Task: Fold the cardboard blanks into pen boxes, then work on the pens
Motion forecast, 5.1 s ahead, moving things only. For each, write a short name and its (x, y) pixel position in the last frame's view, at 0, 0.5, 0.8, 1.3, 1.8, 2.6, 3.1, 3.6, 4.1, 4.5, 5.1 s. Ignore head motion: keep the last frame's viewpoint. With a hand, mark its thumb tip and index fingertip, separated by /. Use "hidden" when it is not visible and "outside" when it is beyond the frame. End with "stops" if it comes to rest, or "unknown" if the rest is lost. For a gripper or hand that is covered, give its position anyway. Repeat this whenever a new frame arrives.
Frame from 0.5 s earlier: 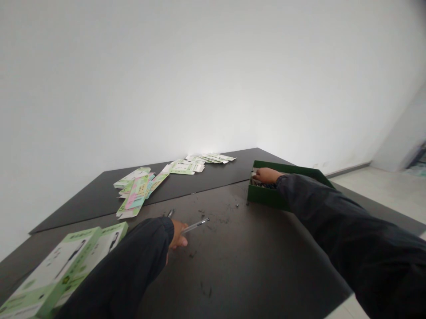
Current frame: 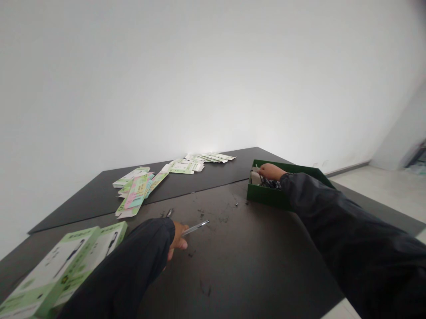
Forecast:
clear pen barrel with black grip: (193, 229) (193, 229) (192, 229) (190, 228) (196, 213) (204, 209) (203, 212) (194, 212) (192, 213) (194, 215) (195, 215)
thin black ink refill: (258, 168) (261, 147) (218, 200) hidden hidden (199, 213) (202, 214) (222, 187) (229, 190) (232, 191) (229, 194)
left hand: (182, 247)/(189, 229) (184, 247)/(188, 230) (185, 248)/(189, 231) (185, 246)/(189, 230) (178, 237)/(180, 220) (199, 240)/(207, 232) (200, 241)/(205, 221) (187, 234)/(192, 209) (186, 233)/(189, 214) stops
right hand: (259, 172)/(262, 175) (260, 153)/(252, 151) (224, 203)/(214, 199) (206, 230)/(201, 221) (212, 218)/(210, 215) (192, 225)/(193, 225) (194, 223)/(185, 230) (223, 193)/(216, 193) (230, 188)/(227, 185) (227, 191)/(221, 198) (224, 196)/(222, 200)

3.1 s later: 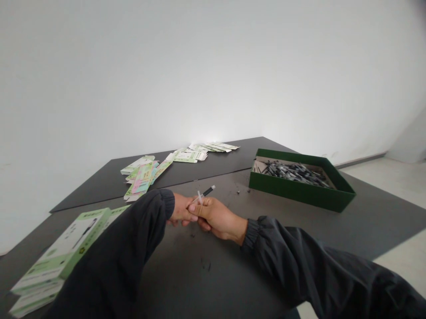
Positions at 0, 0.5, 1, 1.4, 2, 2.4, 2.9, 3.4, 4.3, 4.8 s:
clear pen barrel with black grip: (202, 197) (194, 197) (192, 199) (194, 200) (196, 200) (197, 202) (198, 204) stops
thin black ink refill: (200, 198) (221, 173) (229, 177) (231, 178) (228, 181) (228, 181) (227, 183) (226, 183) stops
left hand: (199, 223)/(204, 206) (187, 217)/(192, 195) (186, 216)/(190, 200) (187, 218)/(190, 202) (188, 217)/(192, 202) (191, 218)/(193, 204) stops
right hand: (192, 205)/(184, 212) (222, 180)/(215, 179) (229, 174)/(226, 172) (226, 178)/(220, 185) (223, 182)/(221, 186) (223, 182)/(222, 186) (222, 184)/(221, 188) (221, 185)/(220, 189) (219, 187)/(219, 190) (218, 188)/(217, 192)

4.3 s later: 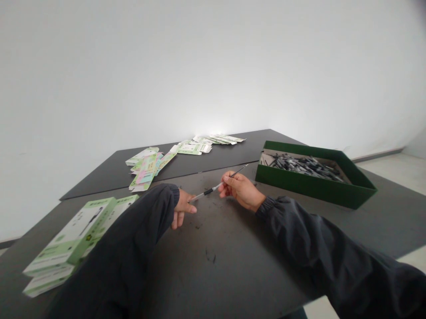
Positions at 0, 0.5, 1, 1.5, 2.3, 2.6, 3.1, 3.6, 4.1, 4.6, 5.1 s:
right hand: (226, 178)/(225, 182) (224, 180)/(223, 184) (224, 180)/(223, 184) (223, 181)/(220, 184) (221, 183)/(218, 186) (221, 184)/(219, 186) (221, 184)/(220, 187) (218, 187)/(215, 188) (216, 190)/(214, 190) (216, 189)/(214, 189) (216, 189)/(216, 192)

